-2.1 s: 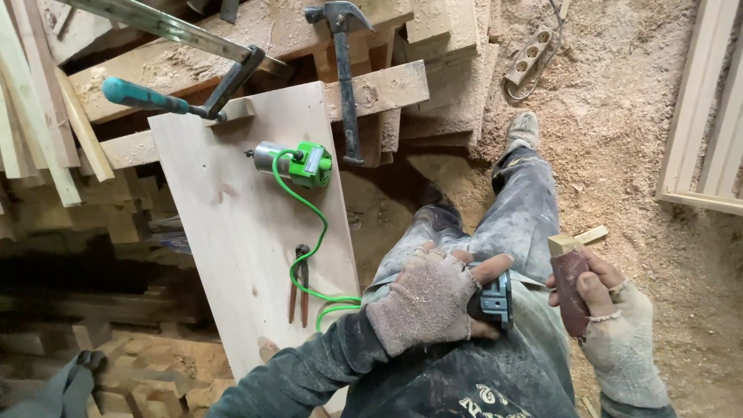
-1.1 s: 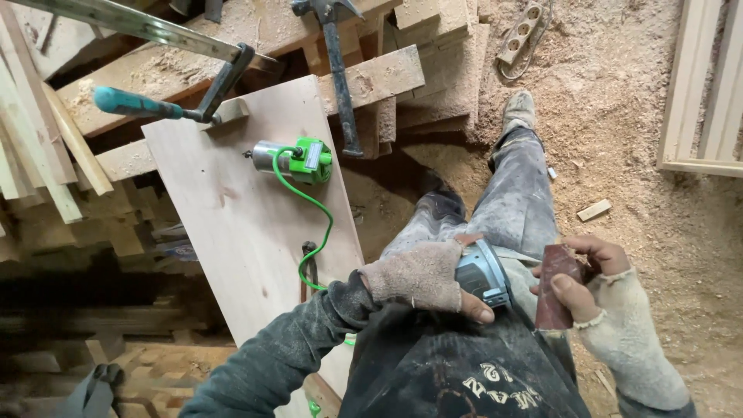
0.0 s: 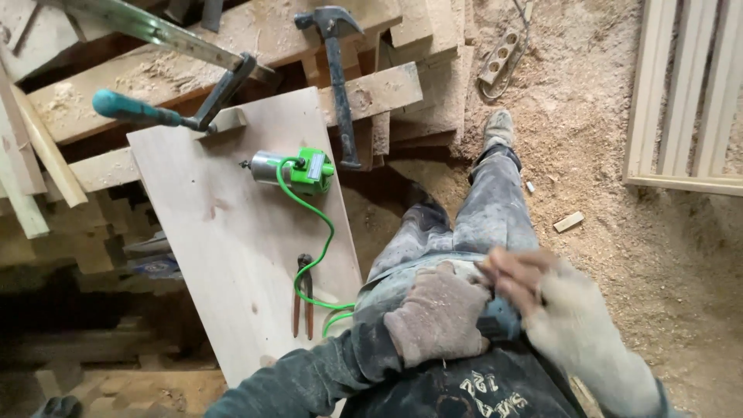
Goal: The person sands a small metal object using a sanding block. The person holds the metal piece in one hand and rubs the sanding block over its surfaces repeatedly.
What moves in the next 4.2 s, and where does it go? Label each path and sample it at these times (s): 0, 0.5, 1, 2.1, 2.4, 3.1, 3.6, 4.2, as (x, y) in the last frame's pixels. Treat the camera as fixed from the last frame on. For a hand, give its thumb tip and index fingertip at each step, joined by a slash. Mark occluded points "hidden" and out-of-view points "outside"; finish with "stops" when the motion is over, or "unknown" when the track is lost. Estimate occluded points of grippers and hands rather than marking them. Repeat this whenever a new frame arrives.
metal router base with round black plate: (499, 316) (493, 290) (500, 303) (504, 283) (504, 278) (463, 274) (464, 310) (456, 293)
wooden sanding block with red-brown sandpaper: (511, 284) (562, 255) (523, 283) (526, 275) (533, 285) (569, 248) (521, 296) (539, 282)
left hand: (480, 332)/(487, 279) (486, 324)/(478, 271) (492, 321)/(493, 263) (522, 323)/(484, 285) (519, 325)/(487, 289) (478, 286)/(468, 247) (478, 325)/(463, 245) (461, 314)/(464, 252)
right hand: (503, 285)/(496, 256) (546, 256)/(545, 232) (513, 283)/(510, 257) (518, 284)/(523, 260) (521, 292)/(528, 270) (564, 248)/(566, 214) (514, 311)/(521, 281) (546, 283)/(546, 250)

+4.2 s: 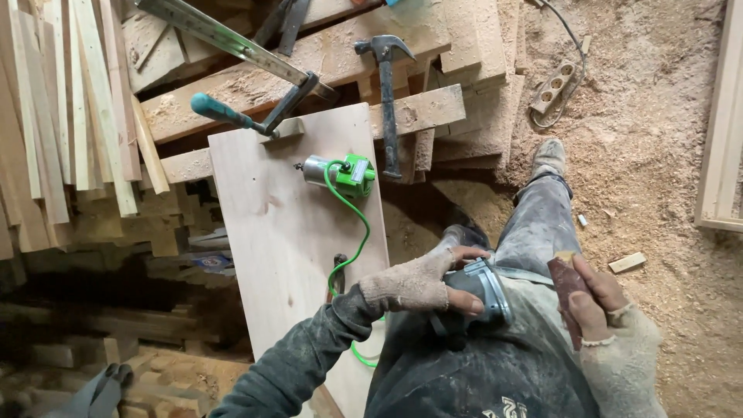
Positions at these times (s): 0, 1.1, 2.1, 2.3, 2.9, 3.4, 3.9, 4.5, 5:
metal router base with round black plate: (478, 294) (496, 305) (490, 295) (507, 324) (503, 325) (488, 349) (476, 319) (460, 323) (438, 319)
wooden sanding block with red-brown sandpaper: (570, 296) (498, 246) (526, 311) (497, 255) (582, 313) (575, 316) (575, 343) (503, 299) (569, 297)
left hand: (481, 311)/(491, 257) (498, 340)/(488, 270) (502, 339)/(484, 283) (511, 358)/(496, 289) (526, 367)/(513, 281) (503, 305)/(509, 298) (493, 357)/(466, 260) (478, 374)/(475, 283) (421, 305)/(464, 270)
right hand: (576, 297)/(580, 264) (495, 256)/(488, 223) (523, 317)/(510, 283) (488, 263)/(480, 232) (590, 307)/(581, 273) (583, 316)/(577, 282) (579, 360)/(581, 320) (520, 324)/(514, 291) (574, 316)/(581, 274)

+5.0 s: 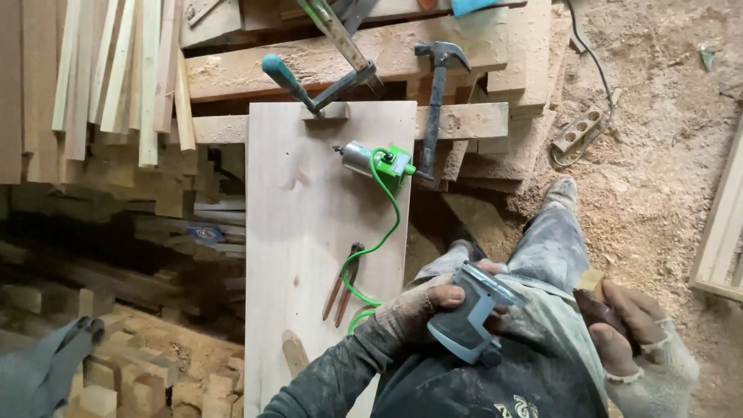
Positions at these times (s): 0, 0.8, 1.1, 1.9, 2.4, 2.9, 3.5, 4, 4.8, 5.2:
metal router base with round black plate: (470, 311) (506, 309) (507, 293) (518, 160) (499, 114) (507, 117) (514, 138) (511, 133) (507, 118) (509, 108)
wooden sanding block with red-brown sandpaper: (599, 311) (611, 309) (611, 297) (607, 196) (552, 133) (524, 111) (509, 87) (510, 88) (513, 93) (517, 99)
left hand: (460, 293)/(499, 271) (514, 312)/(524, 258) (508, 274)/(520, 260) (521, 185)/(513, 163) (499, 128)/(495, 96) (495, 111)/(489, 119) (494, 132)/(489, 145) (498, 124)/(498, 117) (496, 109)/(495, 115) (494, 113)/(495, 115)
right hand: (602, 330)/(614, 292) (611, 320)/(627, 286) (609, 303)/(607, 259) (604, 187)/(609, 168) (555, 123)/(561, 110) (518, 121)/(524, 99) (504, 97)/(504, 79) (503, 96)/(502, 77) (507, 98)/(510, 78) (510, 106)/(513, 85)

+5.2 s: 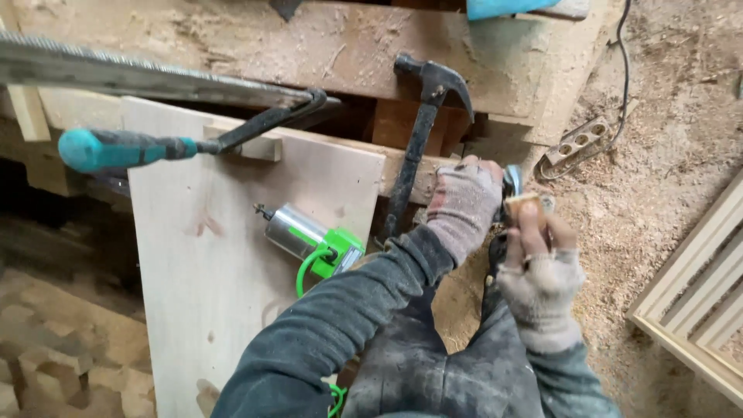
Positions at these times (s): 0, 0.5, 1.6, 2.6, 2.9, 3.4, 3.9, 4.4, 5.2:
metal router base with round black plate: (507, 189) (503, 202) (500, 196) (509, 212) (509, 206) (497, 214) (511, 213) (500, 209) (497, 201)
wooden sanding block with red-brown sandpaper: (525, 221) (519, 174) (522, 208) (515, 154) (562, 215) (505, 182) (570, 159) (543, 240) (516, 168)
left hand: (486, 190)/(486, 191) (492, 198)/(493, 187) (479, 187)/(475, 174) (486, 193)/(484, 185) (472, 195)/(478, 176) (492, 189)/(485, 179) (494, 204)/(485, 184) (472, 198)/(477, 185) (476, 189)/(476, 177)
right hand: (513, 223)/(525, 199) (511, 194)/(519, 173) (513, 210)/(522, 185) (513, 159)/(520, 140) (565, 218)/(566, 196) (508, 188)/(510, 171) (551, 154)/(556, 138) (531, 248)/(550, 223) (508, 170)/(520, 149)

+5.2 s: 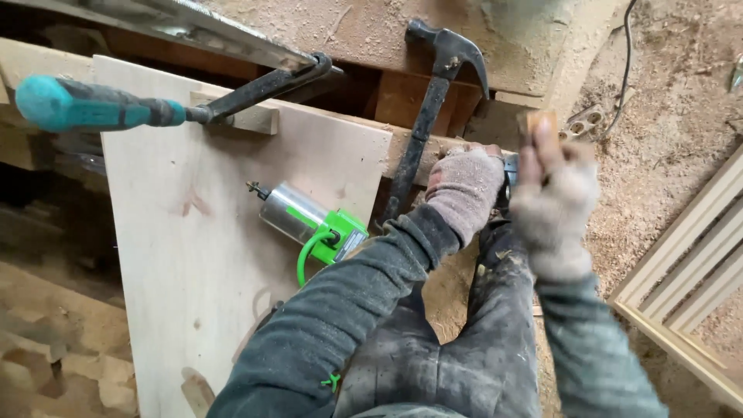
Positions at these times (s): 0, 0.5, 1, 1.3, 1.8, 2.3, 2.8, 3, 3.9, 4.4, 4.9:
metal router base with round black plate: (507, 179) (516, 166) (510, 172) (512, 172) (511, 179) (511, 185) (511, 184) (506, 189) (502, 175) (501, 190) (490, 380)
wooden sanding block with red-brown sandpaper: (539, 142) (536, 199) (542, 152) (538, 110) (540, 181) (536, 147) (537, 147) (531, 176) (545, 128) (536, 154) (612, 364)
left hand: (485, 165)/(486, 153) (486, 166)/(485, 151) (486, 168)/(487, 151) (482, 173)/(484, 153) (483, 171)/(488, 157) (489, 163)/(489, 147) (493, 166)/(488, 160) (490, 168)/(488, 161) (468, 186)/(480, 155) (475, 178)/(488, 157) (493, 367)/(493, 340)
right hand: (529, 144)/(546, 120) (523, 208)/(544, 182) (530, 171)/(548, 144) (529, 136)/(543, 109) (529, 189)/(542, 159) (524, 155)/(537, 125) (526, 162)/(535, 126) (520, 193)/(527, 163) (548, 138)/(553, 112) (541, 163)/(545, 136) (636, 366)/(621, 323)

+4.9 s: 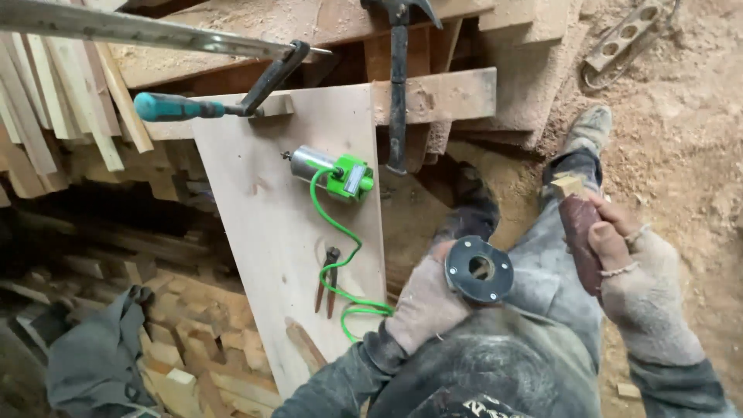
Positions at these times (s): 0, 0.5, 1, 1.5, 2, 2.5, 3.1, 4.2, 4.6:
metal router base with round black plate: (477, 272) (476, 357) (490, 300) (482, 301) (494, 356) (498, 369) outside outside outside
wooden sanding block with red-brown sandpaper: (579, 232) (539, 354) (512, 373) (518, 371) outside (602, 416) outside (636, 394) (555, 396)
left hand: (475, 258)/(478, 239) (483, 357)/(473, 321) (468, 289)/(478, 273) (460, 280)/(480, 268) (504, 357)/(520, 330) (581, 388)/(595, 390) outside outside/(516, 383) outside/(511, 374)
right hand: (594, 225)/(588, 195) (554, 357)/(556, 314) (502, 388)/(527, 384) (520, 382)/(544, 364) outside outside/(615, 392) outside/(660, 396) (638, 392)/(654, 347) (528, 399)/(523, 358)

